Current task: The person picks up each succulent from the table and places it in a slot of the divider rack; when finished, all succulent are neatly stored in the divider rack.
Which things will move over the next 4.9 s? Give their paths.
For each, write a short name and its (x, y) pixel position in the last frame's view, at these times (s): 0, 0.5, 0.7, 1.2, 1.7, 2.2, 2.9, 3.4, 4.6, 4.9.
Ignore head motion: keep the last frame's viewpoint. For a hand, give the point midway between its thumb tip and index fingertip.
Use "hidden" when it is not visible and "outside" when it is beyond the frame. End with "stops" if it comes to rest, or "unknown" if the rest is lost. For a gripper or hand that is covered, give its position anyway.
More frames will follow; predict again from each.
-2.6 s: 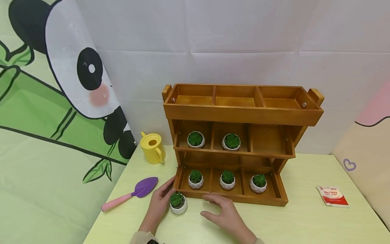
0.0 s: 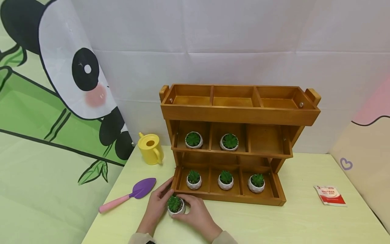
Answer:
small succulent in white pot: (176, 206) (179, 207) (182, 208) (192, 200) (206, 191) (220, 183) (245, 162) (258, 143) (264, 136) (265, 136)
right hand: (169, 204) (172, 205) (174, 205) (185, 198) (198, 190) (212, 182) (238, 161) (252, 144) (257, 135) (257, 136)

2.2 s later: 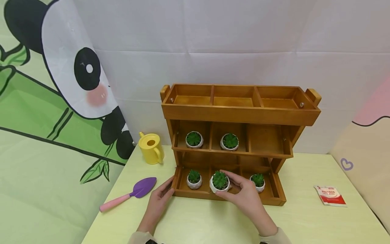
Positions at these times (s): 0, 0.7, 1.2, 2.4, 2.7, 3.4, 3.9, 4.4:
small succulent in white pot: (220, 182) (246, 161) (258, 142) (264, 136) (265, 136) (266, 139) (268, 141) (269, 143)
right hand: (213, 181) (238, 160) (252, 144) (257, 135) (258, 136) (259, 139) stops

